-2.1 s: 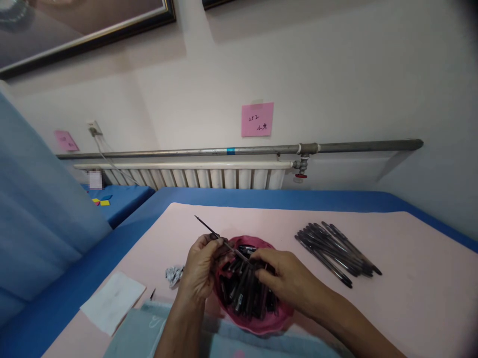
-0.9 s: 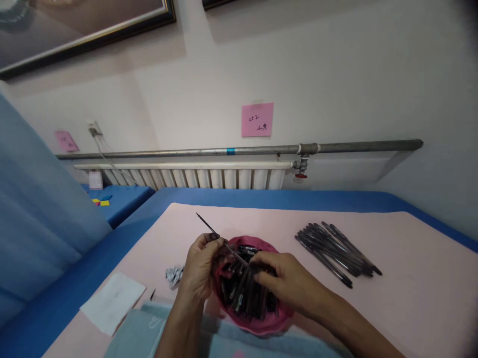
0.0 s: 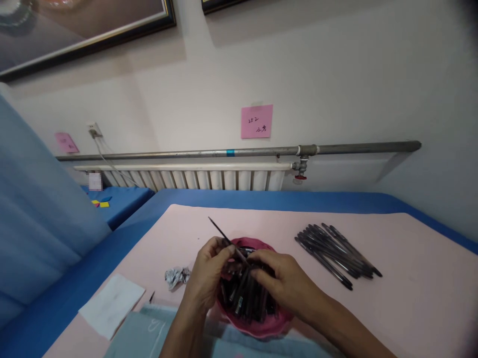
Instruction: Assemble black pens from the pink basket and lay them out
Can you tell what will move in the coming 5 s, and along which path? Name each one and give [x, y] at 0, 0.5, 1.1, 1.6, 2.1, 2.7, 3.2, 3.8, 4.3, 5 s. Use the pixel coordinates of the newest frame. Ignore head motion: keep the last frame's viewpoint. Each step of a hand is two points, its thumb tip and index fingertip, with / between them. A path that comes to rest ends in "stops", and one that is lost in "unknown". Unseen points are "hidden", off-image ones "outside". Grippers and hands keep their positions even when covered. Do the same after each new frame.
black pen with translucent barrel: [232, 246] [239, 246] [231, 244] [229, 245] [231, 246] [232, 246] [232, 247] [232, 246] [236, 249] [260, 243]
left hand: [234, 243]/[230, 244] [245, 247]/[245, 246] [233, 241]/[231, 236] [230, 242]/[226, 239] [235, 241]/[229, 241] [233, 239]/[228, 243] [235, 240]/[230, 243] [235, 240]/[232, 243] [239, 245]/[235, 248] [222, 259]/[229, 260]
right hand: [256, 268]/[244, 266] [266, 264]/[263, 266] [275, 280]/[272, 286] [260, 265]/[250, 265] [258, 264]/[249, 263] [255, 258]/[251, 262] [251, 261]/[252, 265] [253, 261]/[251, 265] [250, 267]/[251, 274] [260, 253]/[258, 257]

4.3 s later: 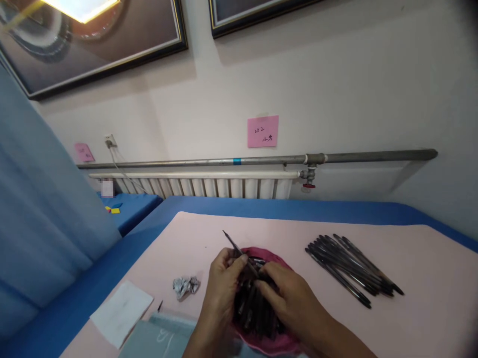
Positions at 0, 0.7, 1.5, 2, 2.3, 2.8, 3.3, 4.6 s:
black pen with translucent barrel: [245, 260] [270, 254] [268, 254] [247, 269] [246, 274] [246, 274] [248, 273] [267, 254]
small black pen cap: hidden hidden hidden [223, 239] [220, 241] [221, 241] [231, 246] hidden
left hand: [248, 256]/[244, 259] [231, 270]/[237, 271] [232, 275]/[234, 270] [229, 248]/[225, 240] [225, 246]/[222, 242] [227, 247]/[223, 242] [240, 251]/[235, 246] [239, 303]/[251, 297]
right hand: [260, 279]/[261, 287] [269, 265]/[268, 270] [269, 267]/[270, 274] [261, 286]/[258, 290] [259, 293]/[257, 297] [259, 293]/[257, 298] [256, 294]/[255, 299] [269, 266]/[272, 274]

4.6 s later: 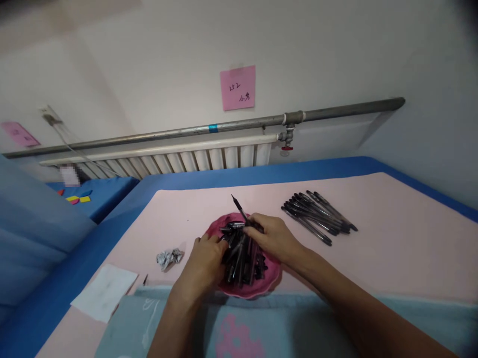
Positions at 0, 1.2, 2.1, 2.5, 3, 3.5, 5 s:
black pen with translucent barrel: [244, 216] [241, 220] [240, 223] [232, 230] [227, 228] [226, 240] [223, 238]
left hand: [220, 263]/[231, 256] [221, 256]/[224, 261] [216, 248]/[218, 250] [208, 219]/[204, 220] [209, 220]/[209, 222] [211, 221]/[206, 217] [213, 217]/[211, 222]
right hand: [246, 227]/[250, 233] [245, 231]/[245, 235] [243, 234]/[243, 236] [242, 238]/[237, 238] [243, 236]/[240, 238] [237, 249]/[237, 255] [231, 253]/[233, 260]

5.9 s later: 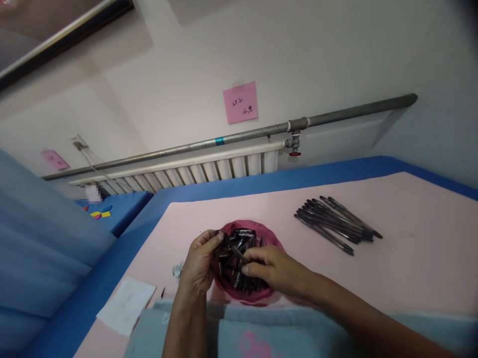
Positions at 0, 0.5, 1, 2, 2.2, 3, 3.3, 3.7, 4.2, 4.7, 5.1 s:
black pen with translucent barrel: [239, 254] [241, 233] [241, 234] [237, 241] [253, 218] [302, 227] [317, 238] stops
small black pen cap: [217, 234] [215, 237] [214, 240] [222, 233] [225, 231] [228, 243] stops
left hand: [226, 233]/[224, 234] [219, 250]/[225, 248] [221, 244]/[223, 244] [236, 234]/[233, 235] [235, 232]/[235, 228] [236, 248]/[236, 246] [241, 259]/[244, 255] [242, 257]/[242, 255] [235, 246]/[235, 252] unknown
right hand: [245, 270]/[250, 277] [249, 252]/[245, 256] [251, 254]/[249, 260] [246, 263]/[246, 266] [268, 237]/[264, 237] [310, 230]/[306, 233] [267, 251]/[263, 255] [260, 260]/[257, 262] stops

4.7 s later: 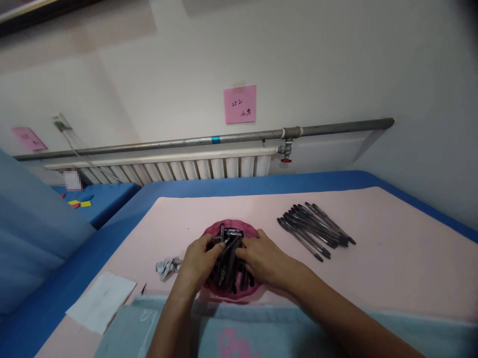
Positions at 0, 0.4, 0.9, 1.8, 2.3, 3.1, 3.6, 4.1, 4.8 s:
black pen with translucent barrel: [222, 240] [222, 241] [222, 239] [240, 243] [244, 240] [214, 228] [213, 231] [219, 232] [221, 233]
thin black ink refill: hidden hidden [234, 246] [264, 209] [258, 212] hidden hidden hidden hidden
right hand: [245, 258]/[240, 261] [244, 259]/[240, 260] [243, 243]/[238, 244] [265, 206]/[270, 205] [256, 218]/[256, 216] [237, 265]/[238, 262] [236, 253]/[236, 248] [234, 240]/[242, 239] [236, 241]/[240, 242]

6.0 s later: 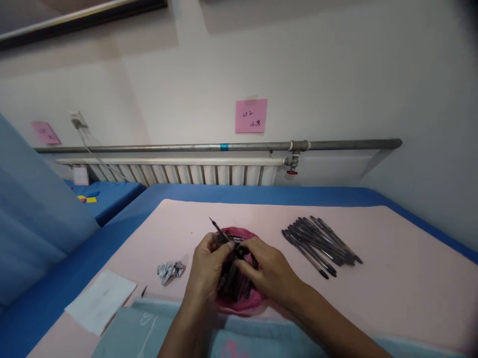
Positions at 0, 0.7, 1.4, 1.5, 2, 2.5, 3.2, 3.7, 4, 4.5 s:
black pen with translucent barrel: [230, 244] [251, 237] [249, 237] [249, 239] [246, 239] [245, 241] [243, 244] [233, 252] stops
small black pen cap: hidden [205, 240] hidden hidden hidden [214, 249] [209, 237] [208, 231] [209, 232] [217, 231]
left hand: [236, 241]/[230, 240] [204, 244]/[209, 241] [212, 261]/[221, 261] [213, 261]/[221, 262] [221, 258]/[229, 258] [213, 252]/[217, 252] [219, 239]/[218, 240] [216, 232]/[212, 232] [219, 234]/[215, 234] [226, 235]/[223, 233]
right hand: [241, 259]/[240, 257] [248, 246]/[245, 242] [248, 249]/[246, 247] [248, 249]/[245, 246] [247, 252]/[244, 249] [246, 253]/[243, 251] [245, 256]/[240, 253] [242, 265]/[236, 263] [242, 266]/[235, 265] [240, 269]/[233, 269]

